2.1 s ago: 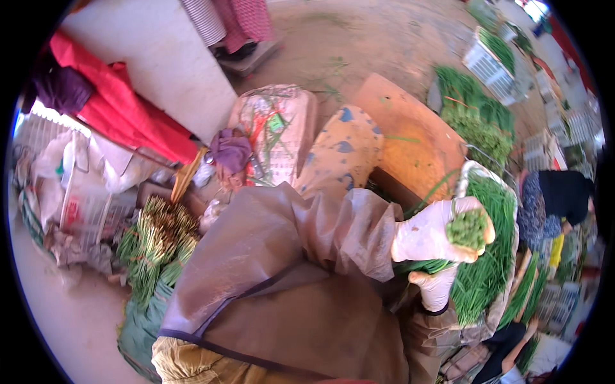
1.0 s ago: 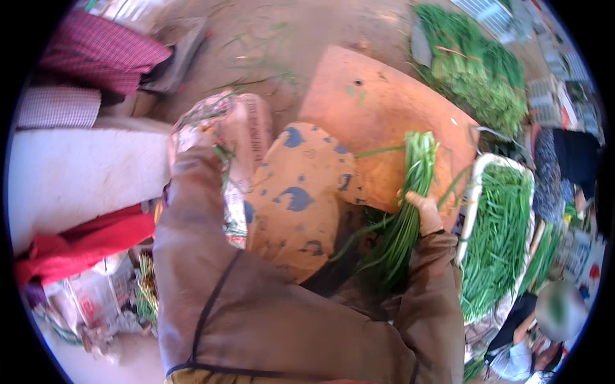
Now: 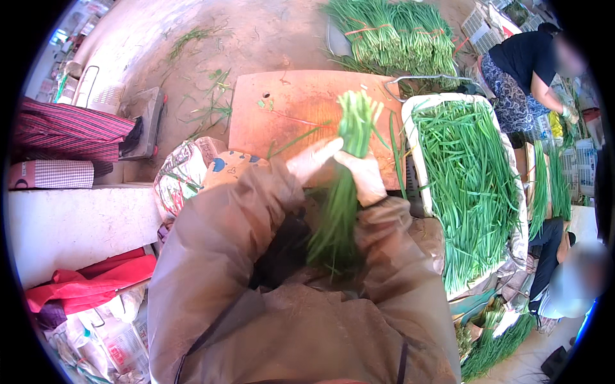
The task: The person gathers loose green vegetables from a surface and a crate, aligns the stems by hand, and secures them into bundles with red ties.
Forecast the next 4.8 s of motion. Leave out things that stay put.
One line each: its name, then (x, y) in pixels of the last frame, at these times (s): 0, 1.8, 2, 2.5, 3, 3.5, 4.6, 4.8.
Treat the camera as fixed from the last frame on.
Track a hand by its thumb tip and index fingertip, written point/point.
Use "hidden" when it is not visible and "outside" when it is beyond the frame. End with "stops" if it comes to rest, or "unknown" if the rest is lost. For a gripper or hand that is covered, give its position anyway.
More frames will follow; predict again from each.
bunch of green chives: (346, 178) (323, 159) stops
bunch of green chives: hidden hidden hidden hidden (448, 240) (464, 217) (527, 257) (508, 263)
left hand: (338, 142)/(342, 136) (344, 187)/(350, 158) (342, 183)/(350, 156) (331, 207)/(343, 197) (335, 242)/(346, 236) (343, 247)/(356, 240) (438, 297)/(466, 272) (439, 311)/(491, 300)
right hand: (339, 154)/(344, 142) (340, 45)/(338, 44) (359, 3)/outside (471, 290)/(473, 285) (434, 271)/(453, 257) (475, 260)/(485, 247) (498, 304)/(498, 293) (480, 312)/(480, 298)

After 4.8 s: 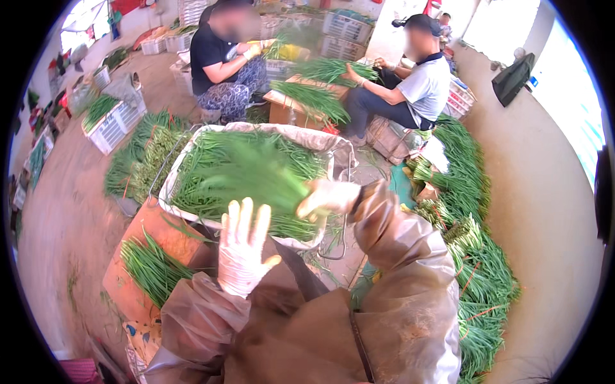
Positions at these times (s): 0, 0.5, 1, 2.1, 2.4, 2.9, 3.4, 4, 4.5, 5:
bunch of green chives: (259, 178) (158, 252) (211, 256) (226, 284) (207, 292) (182, 314) (180, 319) (179, 319) (173, 317) (174, 312)
left hand: (275, 258)/(263, 208) (173, 246)/(139, 221) (182, 242)/(193, 234) (234, 322)/(237, 303) (223, 333)/(222, 314) (185, 325)/(192, 305) (208, 345)/(210, 328) (209, 342)/(205, 324) (205, 339)/(199, 323) (202, 349)/(197, 326)
right hand: (301, 215)/(297, 210) (176, 254)/(165, 199) (185, 261)/(184, 241) (224, 216)/(219, 222) (272, 212)/(274, 207) (176, 285)/(165, 276) (178, 261)/(173, 261) (196, 238)/(189, 234) (191, 255)/(180, 228) (205, 228)/(200, 225)

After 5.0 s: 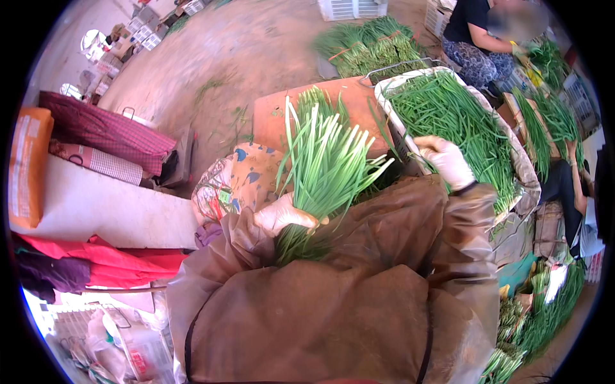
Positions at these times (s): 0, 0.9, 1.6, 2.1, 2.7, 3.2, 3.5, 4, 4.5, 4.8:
bunch of green chives: (322, 178) (308, 198) (266, 167) (277, 172) (274, 178) (273, 179) (268, 183) (240, 166) (345, 124) (380, 161)
left hand: (313, 227)/(328, 206) (280, 243)/(301, 212) (229, 176)/(252, 142) (248, 175)/(268, 141) (247, 184)/(258, 146) (253, 181)/(261, 147) (246, 185)/(250, 151) (250, 199)/(256, 179) (342, 191)/(331, 152) (292, 169)/(298, 136)
right hand: (422, 143)/(418, 136) (355, 171)/(339, 155) (354, 173)/(351, 158) (332, 173)/(335, 163) (374, 153)/(374, 147) (322, 180)/(328, 173) (346, 175)/(339, 173) (363, 163)/(357, 153) (335, 130)/(332, 122) (373, 171)/(363, 162)

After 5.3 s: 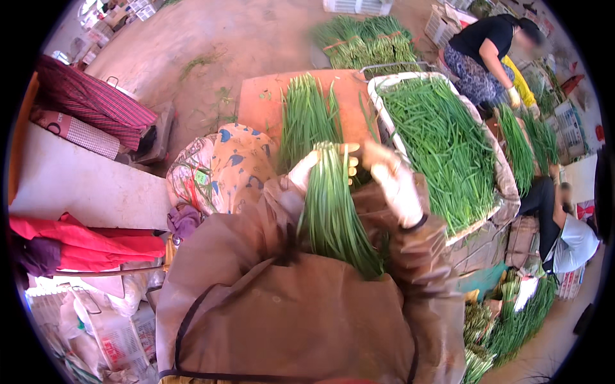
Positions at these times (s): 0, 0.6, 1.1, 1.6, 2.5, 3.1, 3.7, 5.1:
bunch of green chives: (334, 211) (339, 201) (274, 130) (297, 139) (285, 154) (283, 149) (288, 141) (320, 108)
left hand: (318, 150)/(356, 147) (319, 144)/(327, 137) (167, 98)/(177, 98) (235, 109)/(239, 93) (159, 121)/(170, 124) (162, 117)/(172, 116) (203, 98)/(211, 92) (289, 98)/(287, 98)
right hand: (364, 172)/(365, 149) (357, 118)/(349, 108) (433, 151)/(426, 142) (313, 154)/(311, 146) (395, 156)/(393, 144) (411, 147)/(407, 143) (322, 150)/(312, 163) (319, 127)/(323, 117)

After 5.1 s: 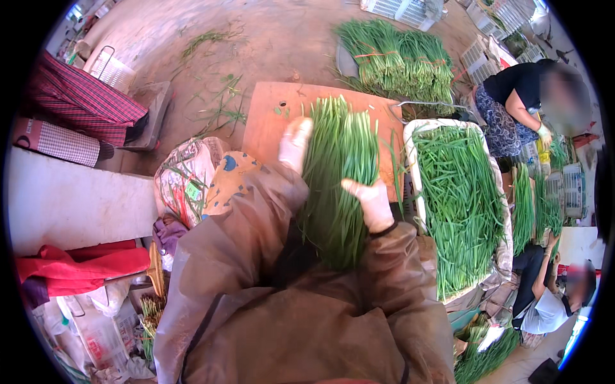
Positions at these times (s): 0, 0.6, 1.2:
bunch of green chives: (325, 168) (318, 152) (353, 169)
bunch of green chives: (354, 173) (336, 140) (368, 178)
left hand: (309, 128)/(305, 123) (316, 130)/(302, 127) (322, 139)/(296, 112)
right hand: (342, 183)/(347, 167) (324, 153)/(353, 139) (378, 218)/(385, 200)

